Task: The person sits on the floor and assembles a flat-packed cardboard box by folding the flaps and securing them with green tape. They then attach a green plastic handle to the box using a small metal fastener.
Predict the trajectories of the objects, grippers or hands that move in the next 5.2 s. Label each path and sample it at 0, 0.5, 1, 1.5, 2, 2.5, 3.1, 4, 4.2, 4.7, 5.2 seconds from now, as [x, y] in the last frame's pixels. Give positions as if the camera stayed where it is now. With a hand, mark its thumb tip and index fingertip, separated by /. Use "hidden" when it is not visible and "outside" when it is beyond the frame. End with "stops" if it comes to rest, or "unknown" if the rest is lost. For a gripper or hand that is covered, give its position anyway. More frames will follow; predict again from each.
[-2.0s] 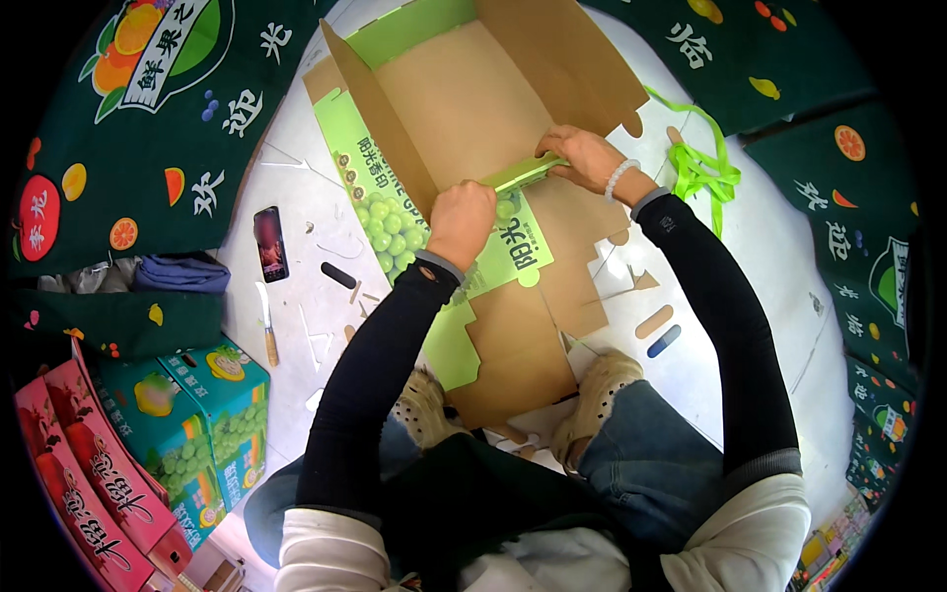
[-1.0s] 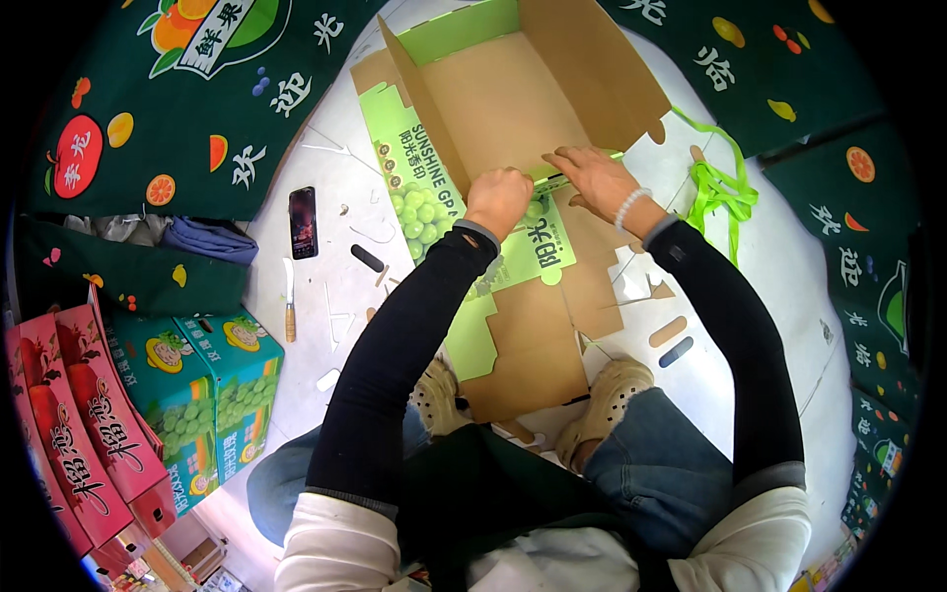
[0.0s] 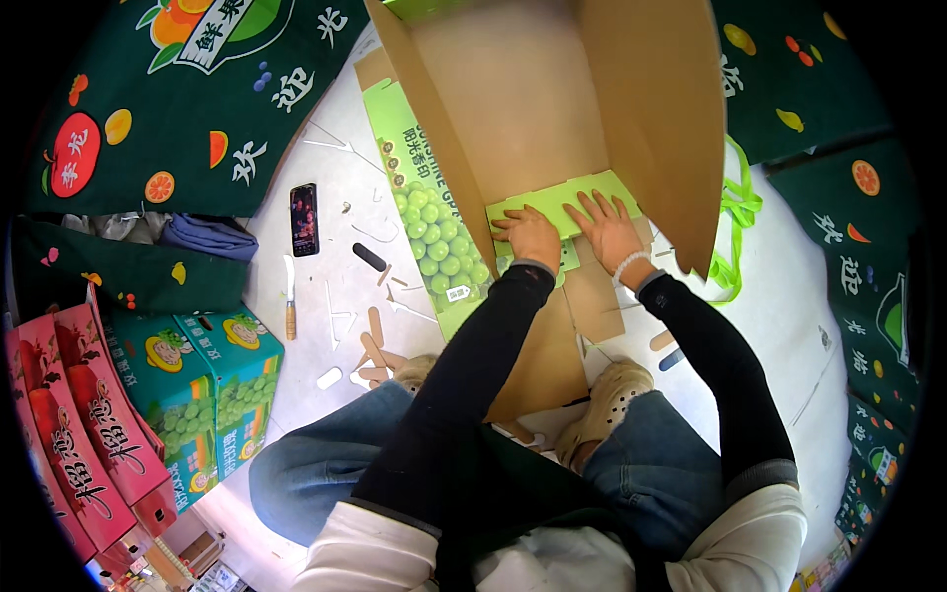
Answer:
green cardboard grape box: [536, 118] [582, 154] [570, 146] [551, 118] [525, 105] stops
green ribbon handle: hidden hidden hidden hidden [707, 250] [693, 243] [642, 262] [485, 297] [483, 335] [499, 319] [467, 312]
left hand: [534, 228]/[520, 204] [541, 239]/[526, 210] [554, 272]/[531, 216] [536, 255]/[526, 220] [466, 238]/[480, 206] [690, 582]/[744, 571] [638, 429]/[693, 387] [369, 305]/[371, 314] [347, 332]/[345, 303] [315, 257]/[294, 225] [476, 287]/[481, 275]
right hand: [589, 230]/[569, 204] [592, 246]/[574, 206] [592, 270]/[564, 199] [578, 253]/[559, 212] [585, 257]/[570, 243] [680, 218]/[675, 210] [592, 301]/[583, 292] [622, 285]/[615, 282] [625, 326]/[624, 322] [604, 348]/[607, 344] [509, 317]/[507, 313]

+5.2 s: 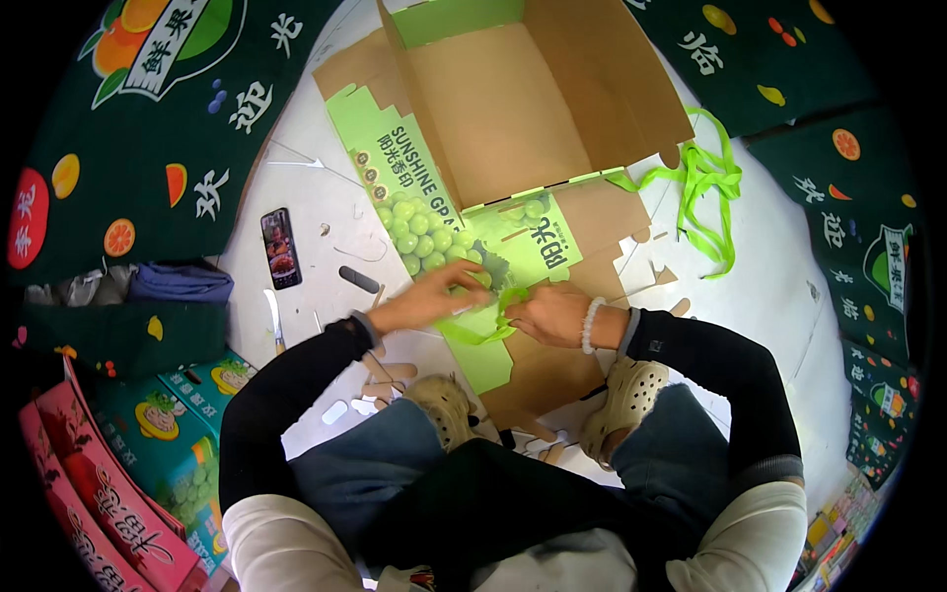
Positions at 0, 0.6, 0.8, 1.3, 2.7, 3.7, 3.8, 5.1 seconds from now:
green cardboard grape box: [511, 98] [511, 98] [511, 98] [511, 98] [511, 98] [520, 128] [524, 130] [513, 184]
green ribbon handle: [481, 329] [502, 334] [501, 328] [466, 318] [441, 298] [418, 302] [418, 302] [410, 291]
left hand: [482, 299]/[482, 284] [527, 350]/[530, 307] [489, 350]/[482, 346] [320, 303]/[303, 283] [521, 317]/[522, 302] [318, 304]/[317, 301] [320, 297]/[319, 295] [457, 302]/[461, 293]
right hand: [521, 325]/[517, 320] [510, 334]/[509, 331] [531, 316]/[533, 319] [545, 325]/[545, 323] [502, 316]/[494, 309] [549, 243]/[543, 233] [551, 245]/[545, 235] [578, 323]/[560, 310]

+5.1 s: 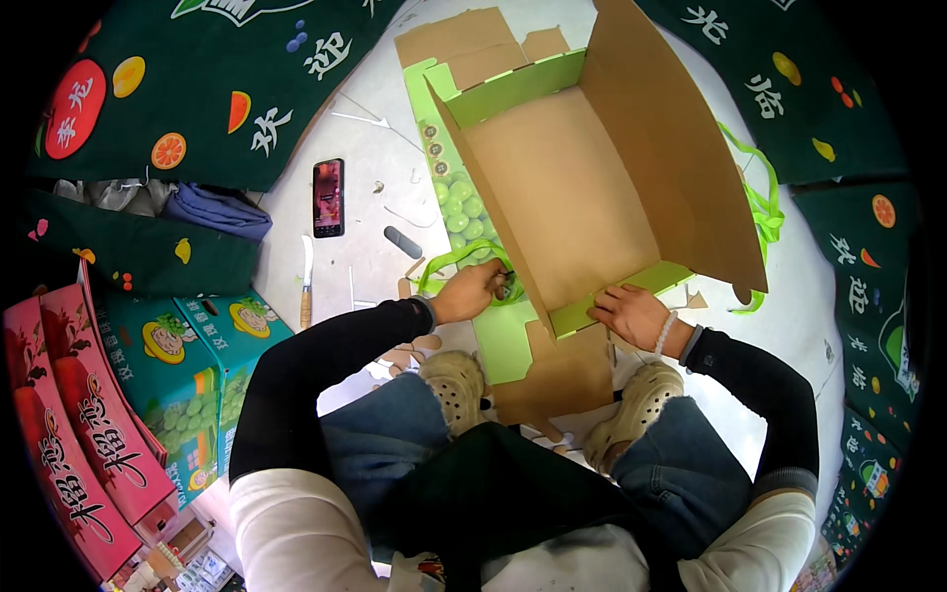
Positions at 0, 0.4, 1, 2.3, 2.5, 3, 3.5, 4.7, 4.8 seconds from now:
green cardboard grape box: [577, 181] [585, 181] [575, 181] [574, 176] [583, 178] [593, 178] [600, 176] [576, 176] [579, 176]
left hand: [500, 282]/[505, 275] [512, 271]/[523, 270] [405, 256]/[414, 250] [496, 261]/[498, 262] [500, 255]/[500, 257] [518, 244]/[518, 245] [523, 233]/[523, 237] [519, 264]/[522, 263] [521, 264]/[524, 265]
right hand: [611, 327]/[597, 311] [535, 286]/[532, 258] [515, 299]/[515, 256] [515, 274]/[501, 240] [530, 271]/[508, 242] [589, 259]/[555, 228] [593, 257]/[560, 228] [560, 268]/[553, 260] [595, 332]/[584, 333]

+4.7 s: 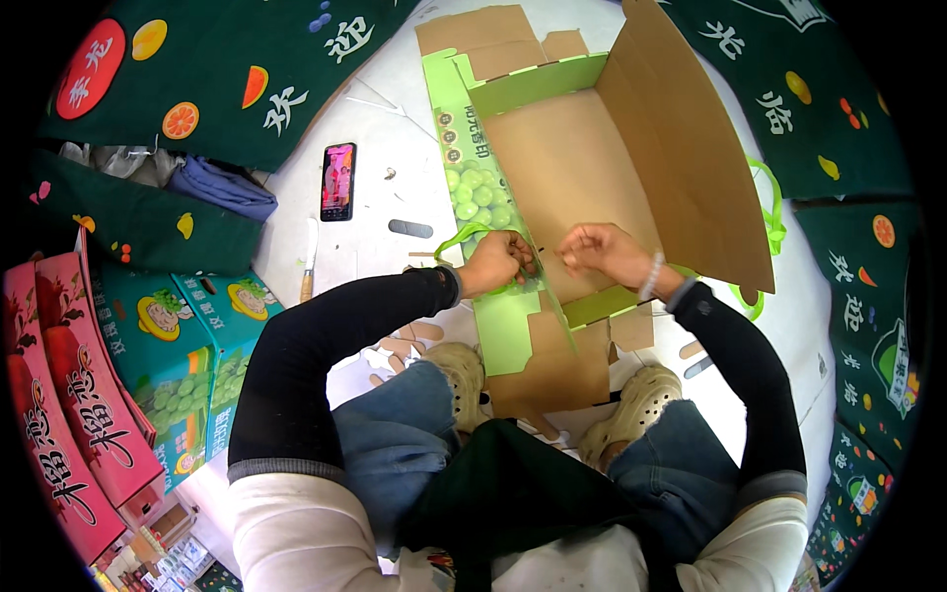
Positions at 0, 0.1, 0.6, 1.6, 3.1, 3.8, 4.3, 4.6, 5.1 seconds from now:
green cardboard grape box: [589, 175] [592, 174] [595, 173] [593, 174] [594, 178] [592, 180] [593, 181] [599, 179] [608, 179]
green ribbon handle: [462, 240] [462, 239] [464, 236] [461, 237] [463, 239] [462, 241] [460, 240] [497, 277] [289, 165]
left hand: [527, 258]/[529, 258] [529, 258]/[531, 260] [531, 256]/[531, 260] [524, 260]/[523, 259] [524, 270]/[510, 269] [517, 270]/[508, 269] [516, 273]/[511, 268] [494, 270]/[501, 265] [88, 166]/[82, 173]
right hand: [569, 264]/[562, 256] [604, 327]/[593, 328] [579, 246]/[572, 234] [544, 241]/[545, 246] [536, 254]/[533, 245] [536, 259]/[534, 251] [520, 275]/[527, 231] [546, 271]/[535, 225] [558, 271]/[545, 226]

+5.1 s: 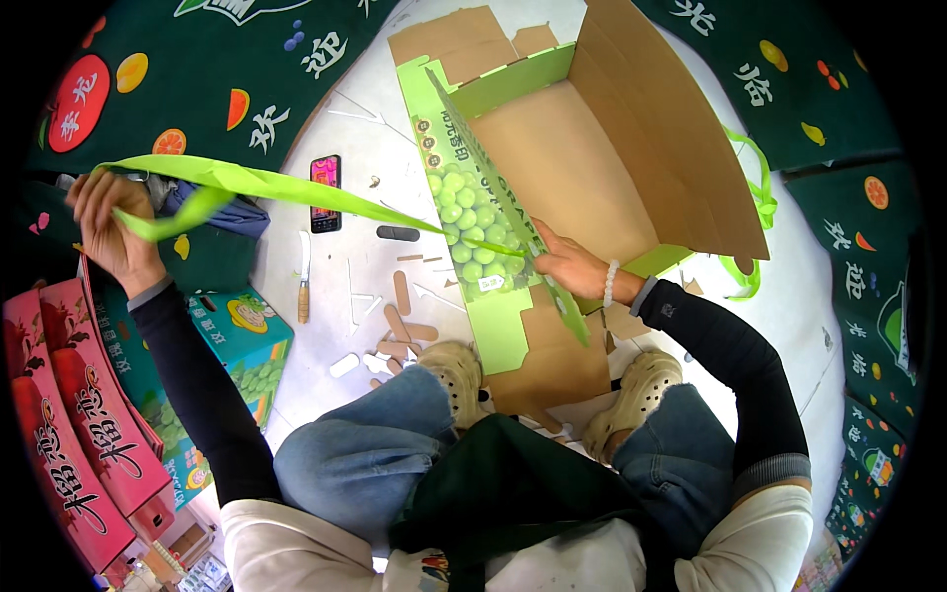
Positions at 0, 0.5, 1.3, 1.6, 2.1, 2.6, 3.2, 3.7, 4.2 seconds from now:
green cardboard grape box: [580, 166] [608, 164] [592, 160] [587, 155] [577, 159] stops
green ribbon handle: [266, 184] [367, 254] [443, 256] [425, 252] [385, 237] stops
left hand: [78, 200]/[74, 207] [143, 258]/[139, 244] [473, 230]/[464, 229] [480, 196]/[481, 202] [508, 184]/[509, 195] [507, 183]/[512, 198] [494, 195]/[495, 198] [501, 191]/[503, 193] [502, 193]/[502, 188]
right hand: [537, 262]/[523, 219] [611, 260]/[579, 218] [536, 206]/[508, 179] [534, 178]/[522, 188] [547, 167]/[531, 182] [543, 168]/[526, 180] [519, 184]/[516, 181] [527, 180]/[520, 174] [511, 172]/[508, 166]

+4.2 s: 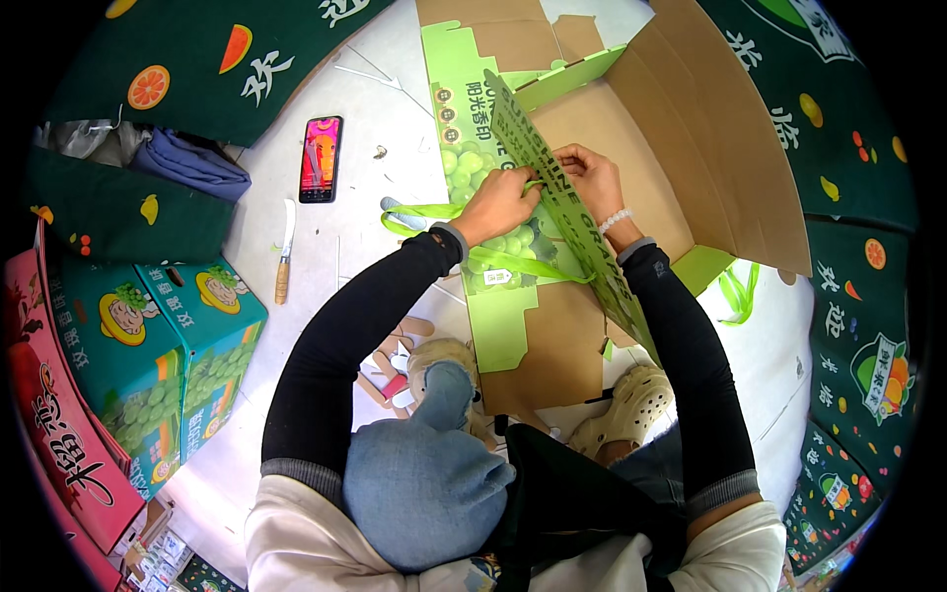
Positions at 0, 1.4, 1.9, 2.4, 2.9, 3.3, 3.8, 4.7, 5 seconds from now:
green cardboard grape box: [624, 170] [589, 156] [573, 153] [558, 169] [519, 168] [546, 168] [569, 157] [548, 167] [545, 169]
green ribbon handle: [414, 225] [479, 143] [479, 143] [479, 143] hidden hidden hidden hidden hidden
green ribbon handle: [738, 292] [738, 292] [752, 238] [834, 242] [765, 225] [725, 208] [715, 205] stops
left hand: [537, 189]/[535, 182] [462, 42]/[461, 20] [646, 277]/[649, 256] [576, 316]/[587, 302] [534, 313]/[538, 303] [566, 328]/[565, 307] [581, 290]/[575, 272] [596, 245]/[594, 236] [593, 232]/[598, 228]
right hand: [550, 168]/[547, 161] [725, 321]/[723, 312] [717, 269]/[720, 264] [895, 253]/[899, 236] [698, 275]/[696, 267] [614, 277]/[609, 271] [594, 251]/[590, 245] [603, 242]/[606, 226] [603, 254]/[604, 244]

